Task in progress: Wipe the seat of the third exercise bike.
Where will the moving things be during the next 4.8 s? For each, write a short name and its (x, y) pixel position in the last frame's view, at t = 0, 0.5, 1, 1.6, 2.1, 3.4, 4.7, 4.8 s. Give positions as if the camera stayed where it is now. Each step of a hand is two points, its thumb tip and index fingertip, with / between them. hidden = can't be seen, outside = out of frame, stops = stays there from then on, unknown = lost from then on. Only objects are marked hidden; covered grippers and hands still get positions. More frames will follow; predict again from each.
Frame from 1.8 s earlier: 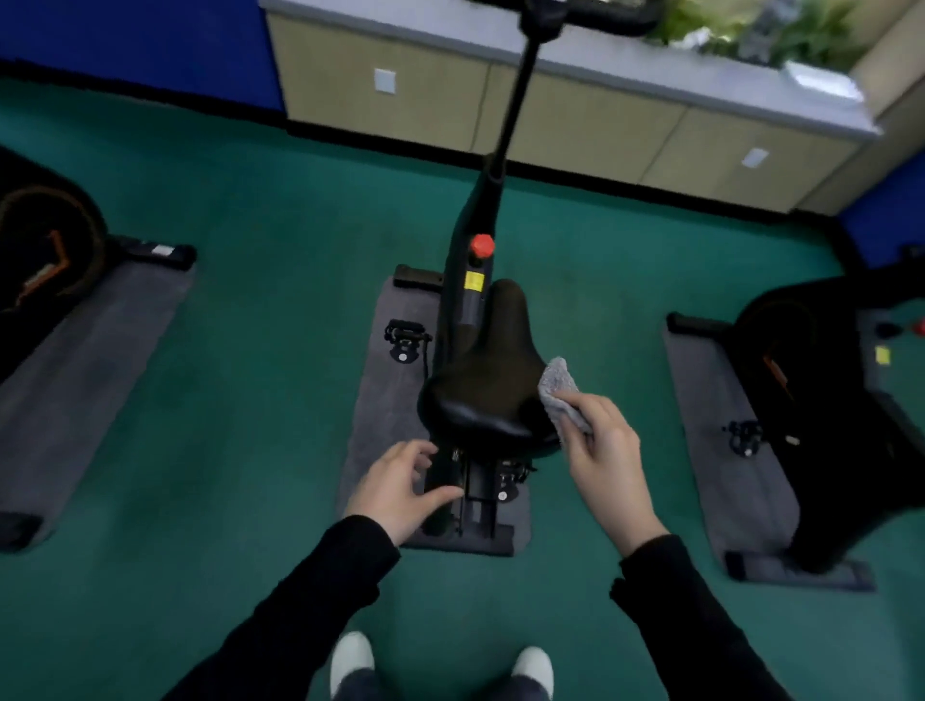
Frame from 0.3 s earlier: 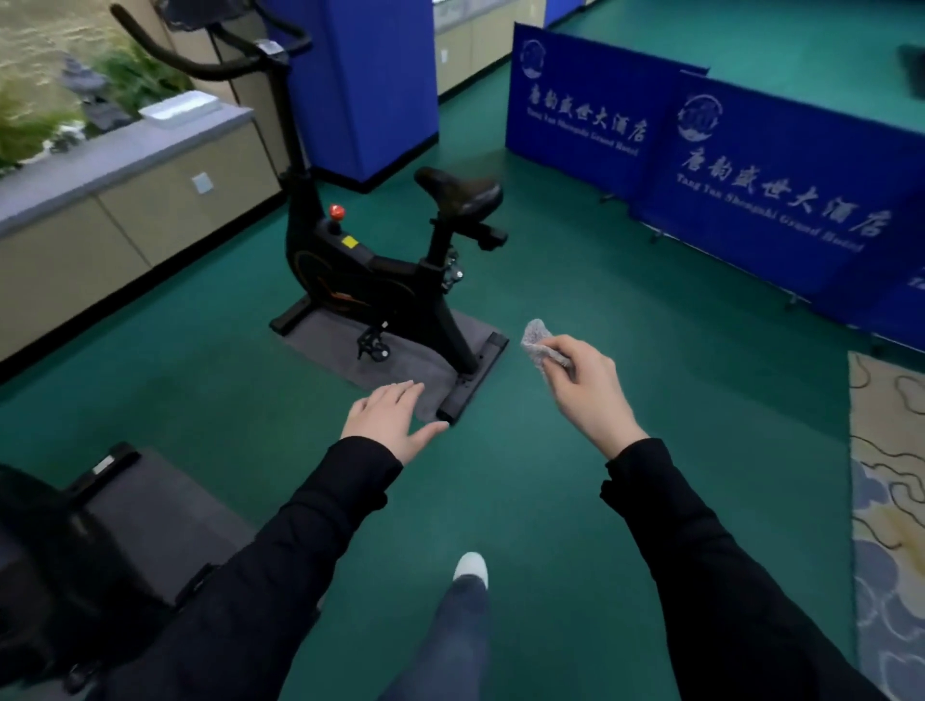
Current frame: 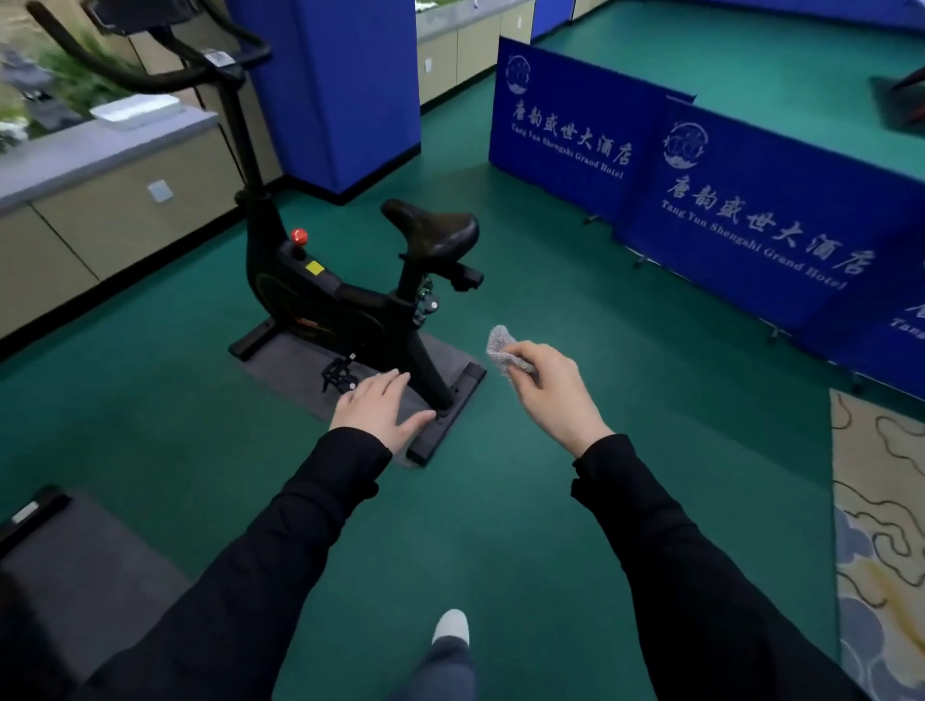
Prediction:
gray cloth rag: (504, 350) (589, 272) (616, 220) (532, 176) (468, 176) (388, 229) (443, 211) (446, 213)
left hand: (431, 407)/(405, 366) (511, 316)/(482, 290) (556, 282)/(518, 267) (481, 252)/(451, 256) (456, 252)/(422, 257) (439, 241)/(412, 244) (413, 236)/(410, 230) (413, 236)/(412, 234)
right hand: (513, 368)/(500, 362) (594, 282)/(584, 281) (622, 228)/(612, 228) (538, 183)/(533, 184) (477, 180)/(471, 182) (404, 226)/(397, 228) (443, 214)/(442, 215) (445, 214)/(441, 217)

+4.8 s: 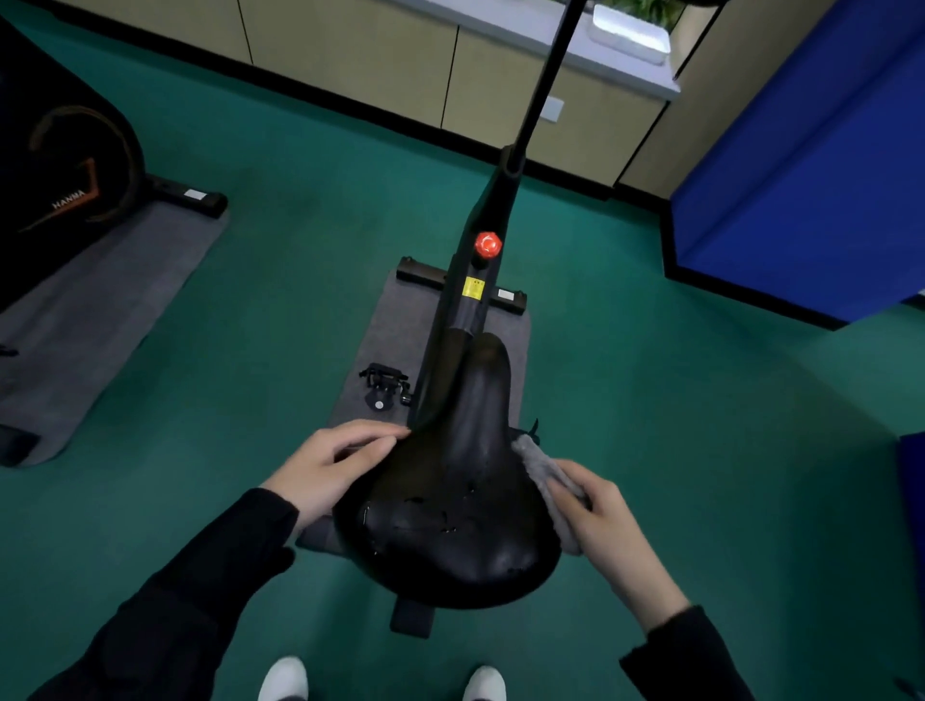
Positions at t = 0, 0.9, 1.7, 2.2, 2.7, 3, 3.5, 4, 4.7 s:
gray cloth rag: (546, 481) (494, 507) (448, 454) (398, 458) (356, 456) (350, 515) (322, 493) (334, 608) (321, 583)
left hand: (394, 441)/(416, 432) (386, 599)/(388, 442) (392, 598)/(379, 441) (391, 593)/(373, 441) (394, 586)/(366, 455) (394, 589)/(362, 448) (398, 580)/(356, 508) (453, 597)/(418, 546) (449, 583)/(412, 546)
right hand: (544, 480)/(527, 474) (493, 567)/(476, 524) (458, 507)/(437, 473) (386, 498)/(392, 468) (373, 481)/(361, 439) (371, 541)/(355, 511) (345, 504)/(324, 483) (363, 605)/(348, 607) (324, 569)/(312, 574)

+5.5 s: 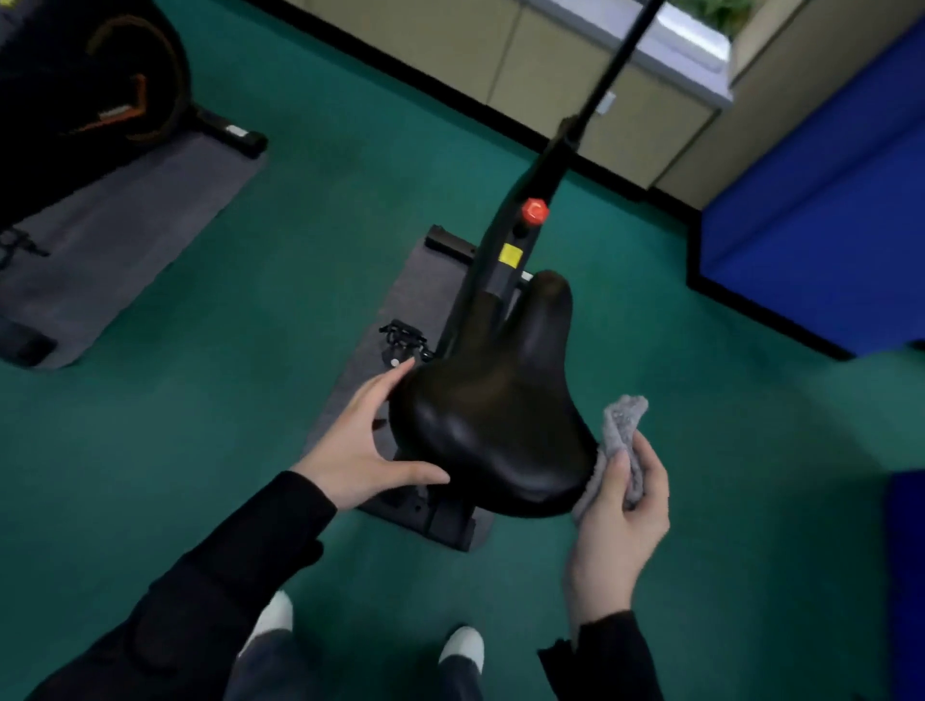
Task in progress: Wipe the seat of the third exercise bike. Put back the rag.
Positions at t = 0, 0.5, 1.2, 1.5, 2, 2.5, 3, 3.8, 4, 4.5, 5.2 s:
gray cloth rag: (619, 445) (555, 526) (609, 539) (814, 562) outside outside outside outside outside outside outside
left hand: (450, 475)/(418, 355) (402, 468)/(417, 360) (383, 428)/(407, 391) (528, 434)/(569, 409) outside outside outside outside outside outside outside
right hand: (620, 453)/(627, 433) (552, 525)/(571, 519) (605, 517)/(642, 542) (811, 520)/(871, 530) outside outside outside outside outside outside outside

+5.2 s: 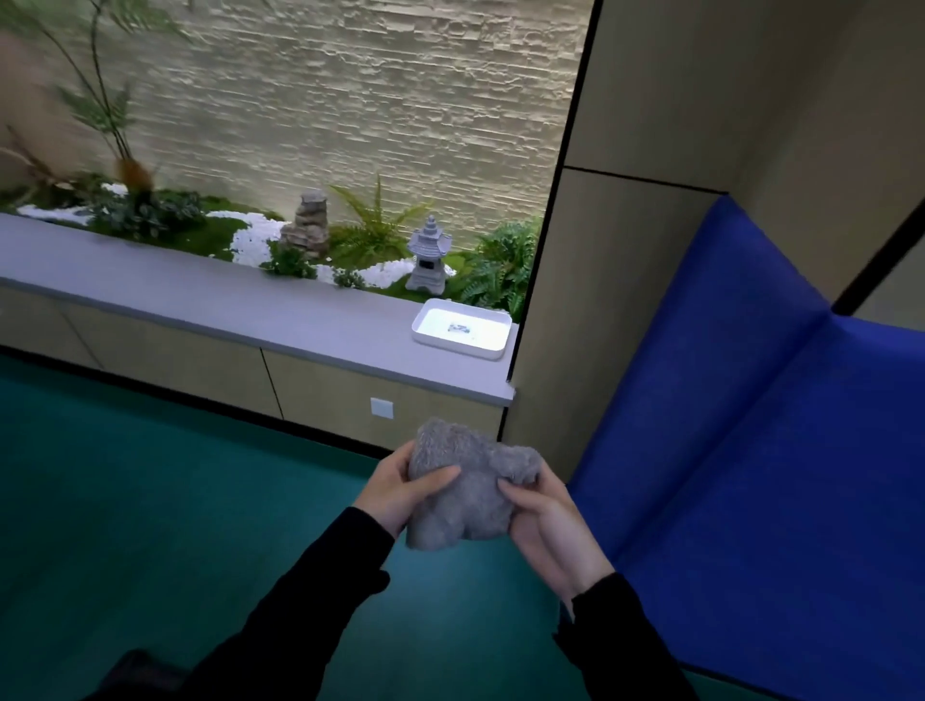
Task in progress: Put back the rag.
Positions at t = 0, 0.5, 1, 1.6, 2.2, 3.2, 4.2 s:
gray cloth rag: (465, 486) (463, 384) (413, 301) (417, 263) (438, 245) (465, 302) (464, 328)
left hand: (461, 471)/(453, 446) (453, 379)/(455, 367) (405, 299)/(411, 294) (412, 251)/(423, 253) (419, 231)/(419, 234) (426, 303)/(425, 301) (430, 312)/(429, 310)
right hand: (496, 482)/(487, 457) (494, 373)/(501, 366) (440, 298)/(446, 283) (436, 245)/(424, 253) (455, 233)/(452, 243) (472, 296)/(471, 297) (455, 334)/(458, 323)

